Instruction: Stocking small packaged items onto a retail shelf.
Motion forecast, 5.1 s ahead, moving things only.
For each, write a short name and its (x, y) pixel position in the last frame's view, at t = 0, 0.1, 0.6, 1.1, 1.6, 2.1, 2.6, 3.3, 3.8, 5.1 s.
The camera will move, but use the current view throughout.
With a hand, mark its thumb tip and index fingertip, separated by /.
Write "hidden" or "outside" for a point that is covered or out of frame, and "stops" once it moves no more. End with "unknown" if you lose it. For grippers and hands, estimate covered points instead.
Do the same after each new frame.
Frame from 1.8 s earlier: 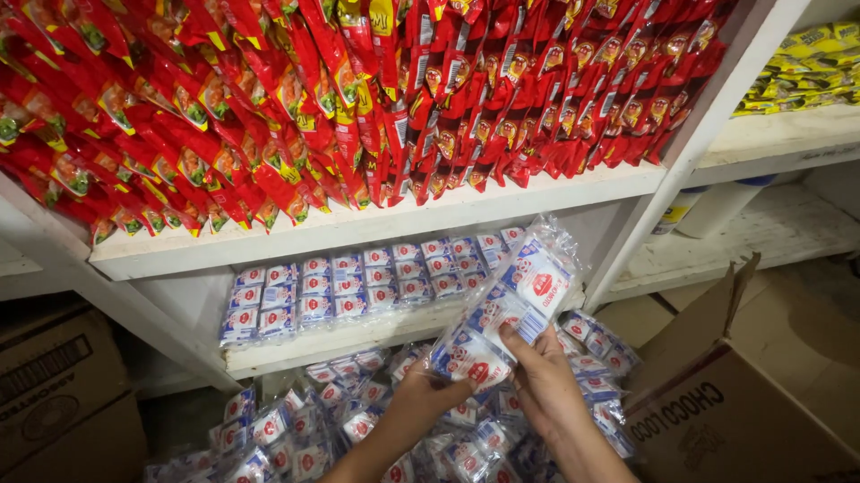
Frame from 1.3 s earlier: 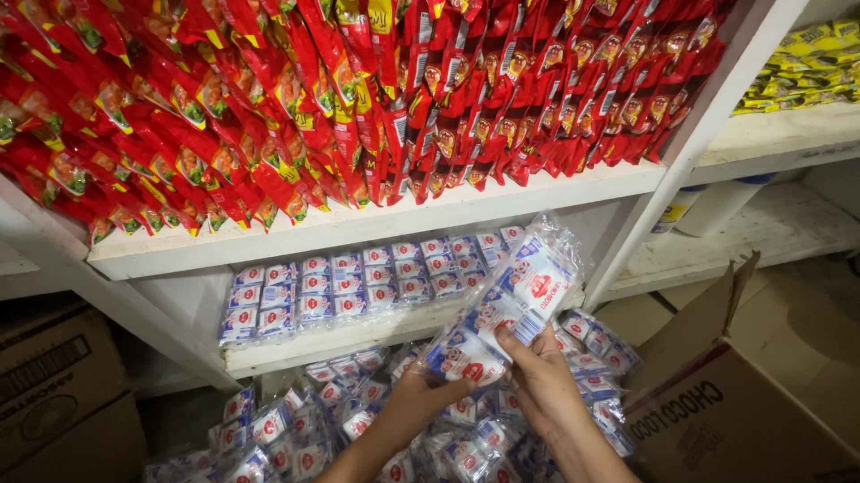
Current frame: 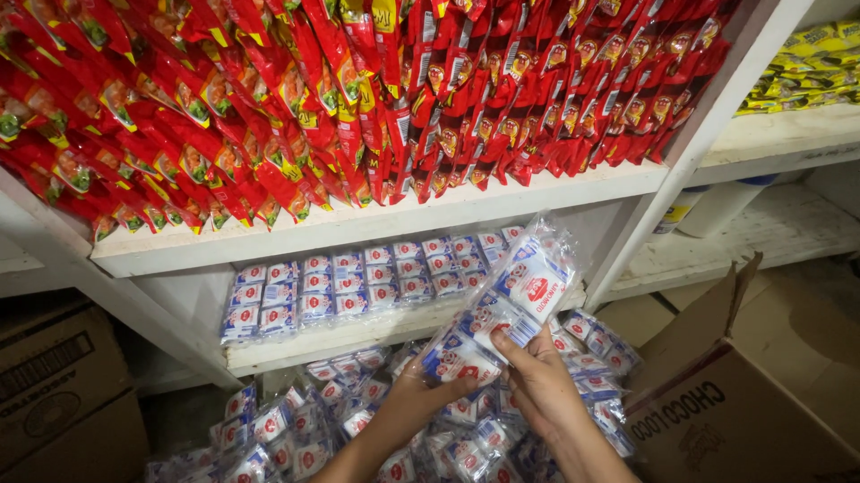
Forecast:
clear pack of white-blue sachets: (500, 314) (501, 310) (480, 329) (494, 337) (506, 335) (496, 345) (486, 346) (486, 354) (478, 362) (457, 431)
left hand: (472, 383)/(468, 342) (468, 370)/(442, 313) (472, 357)/(476, 345) (454, 347)/(466, 329) (454, 351)/(467, 330) (438, 344)/(466, 329) (429, 341)/(457, 322) (445, 346)/(459, 338) (458, 359)/(471, 352) (421, 440)/(446, 402)
right hand: (498, 334)/(509, 299) (500, 334)/(512, 299) (479, 356)/(481, 327) (493, 345)/(492, 322) (526, 320)/(510, 317) (524, 323)/(505, 322) (516, 325)/(492, 323) (515, 319)/(487, 322) (504, 324)/(472, 337) (483, 443)/(462, 407)

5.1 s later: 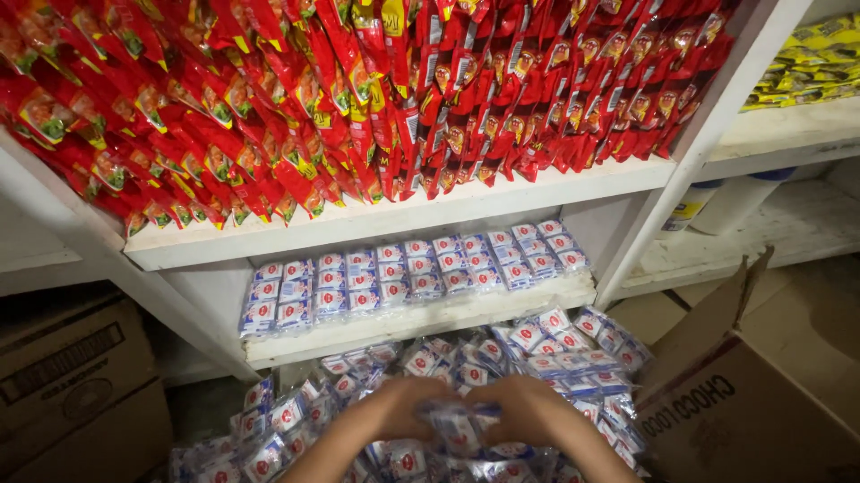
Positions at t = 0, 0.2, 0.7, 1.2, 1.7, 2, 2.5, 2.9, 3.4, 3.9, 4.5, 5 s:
clear pack of white-blue sachets: (460, 427) (468, 439) (458, 363) (479, 288) (502, 282) (496, 279) (482, 262) stops
clear pack of white-blue sachets: hidden hidden hidden hidden hidden hidden (541, 407) (510, 383) (511, 371) (493, 389) (503, 400) (510, 405)
left hand: (430, 438)/(454, 401) (442, 449)/(458, 421) (441, 361)/(446, 353) (466, 295)/(465, 298) (485, 319)/(475, 285) (489, 332)/(478, 302) (474, 440)/(484, 414) (506, 435)/(479, 369) (498, 424)/(497, 397) (472, 432)/(476, 415) (474, 444)/(473, 427) (483, 448)/(485, 433)
right hand: (490, 443)/(470, 406) (497, 449)/(470, 411) (533, 423)/(521, 374) (496, 344)/(501, 337) (518, 312)/(518, 291) (521, 334)/(516, 324) (571, 438)/(533, 381) (525, 376)/(513, 344) (560, 342)/(533, 335) (545, 348)/(510, 341) (522, 373)/(518, 351) (527, 373)/(527, 356)

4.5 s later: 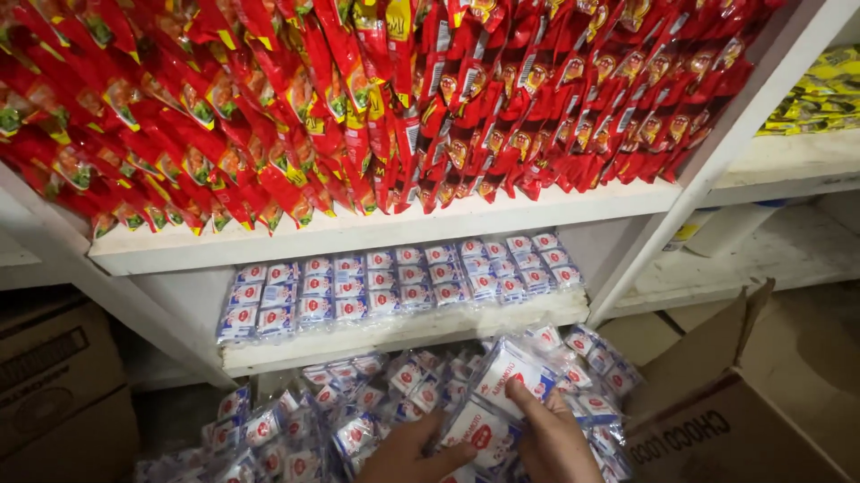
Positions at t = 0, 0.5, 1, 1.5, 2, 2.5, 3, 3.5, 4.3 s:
clear pack of white-blue sachets: (496, 408) (504, 413) (482, 447) (480, 442) (446, 405) (430, 394) stops
left hand: (467, 450)/(465, 433) (475, 454)/(476, 440) outside/(481, 475) (460, 473)/(472, 467) (445, 442)/(448, 407) (430, 425)/(432, 403) (434, 428)/(432, 403) (446, 447)/(435, 405) (447, 457)/(431, 398)
right hand: (515, 383)/(512, 360) (521, 383)/(521, 365) (489, 413)/(469, 419) (490, 408)/(469, 417) (485, 407)/(445, 417) (460, 447)/(447, 440) (460, 448)/(445, 442) (461, 445)/(443, 437) (460, 460)/(448, 444)

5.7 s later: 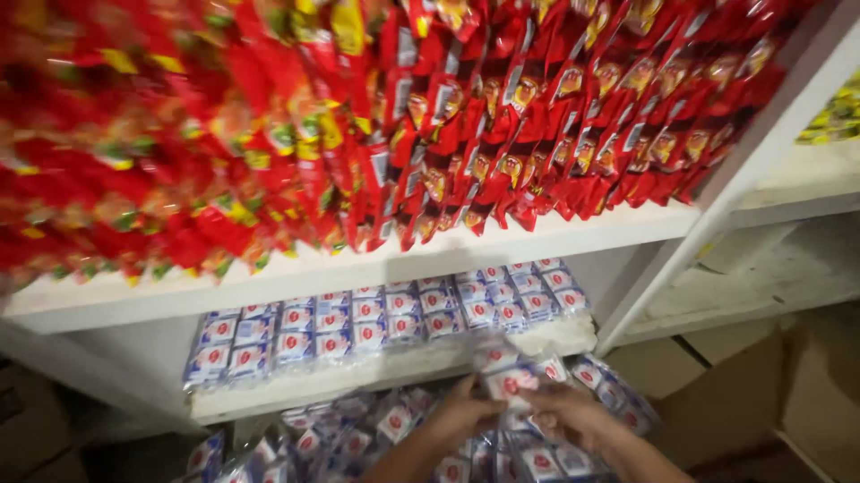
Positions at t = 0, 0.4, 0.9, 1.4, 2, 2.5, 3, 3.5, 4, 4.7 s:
clear pack of white-blue sachets: (508, 382) (517, 305) (516, 308) (521, 305) (520, 293) stops
clear pack of white-blue sachets: hidden hidden (523, 399) (523, 399) (531, 412) (510, 352) (569, 426) (515, 452) (486, 454) (456, 482)
left hand: (504, 402)/(496, 374) (504, 326)/(496, 308) (487, 340)/(481, 308) (487, 345)/(483, 308) (517, 420)/(505, 393) (506, 377)/(493, 322) outside/(522, 418) outside/(483, 472) outside/(459, 465) outside
right hand: (523, 392)/(522, 395) (525, 318)/(534, 310) (511, 329)/(519, 310) (511, 329)/(520, 305) (539, 419)/(538, 396) (526, 365)/(530, 346) (617, 393)/(596, 369) (574, 401)/(525, 396) (547, 395)/(501, 387) (483, 424)/(448, 436)

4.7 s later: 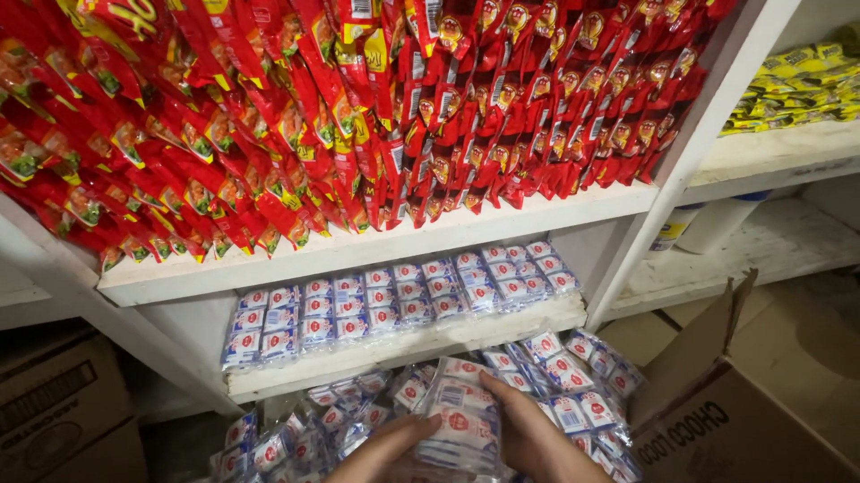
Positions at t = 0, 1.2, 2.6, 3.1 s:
clear pack of white-blue sachets: (461, 419) (463, 414) (554, 302) (547, 305)
left hand: (425, 421)/(447, 425) (436, 415)/(451, 414) (547, 325)/(533, 315) (532, 338)/(528, 305)
right hand: (482, 376)/(453, 389) (508, 430)/(481, 376) (567, 324)/(567, 307) (560, 324)/(550, 304)

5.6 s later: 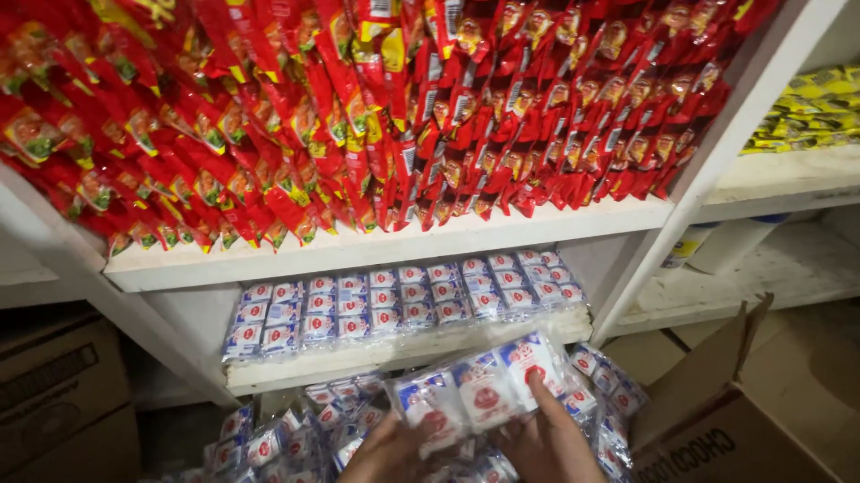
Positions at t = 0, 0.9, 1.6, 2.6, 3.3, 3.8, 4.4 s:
clear pack of white-blue sachets: (481, 393) (440, 384) (431, 381) (442, 420) (463, 403) (475, 390) (471, 389)
left hand: (442, 464)/(442, 428) (381, 395)/(380, 367) (387, 387)/(382, 353) (410, 413)/(407, 367) (437, 440)/(443, 412) (441, 466)/(446, 438) (433, 451)/(434, 419)
right hand: (537, 377)/(504, 370) (526, 382)/(516, 365) (479, 425)/(470, 409) (470, 425)/(457, 413) (486, 416)/(476, 402) (496, 407)/(485, 389) (487, 416)/(485, 390)

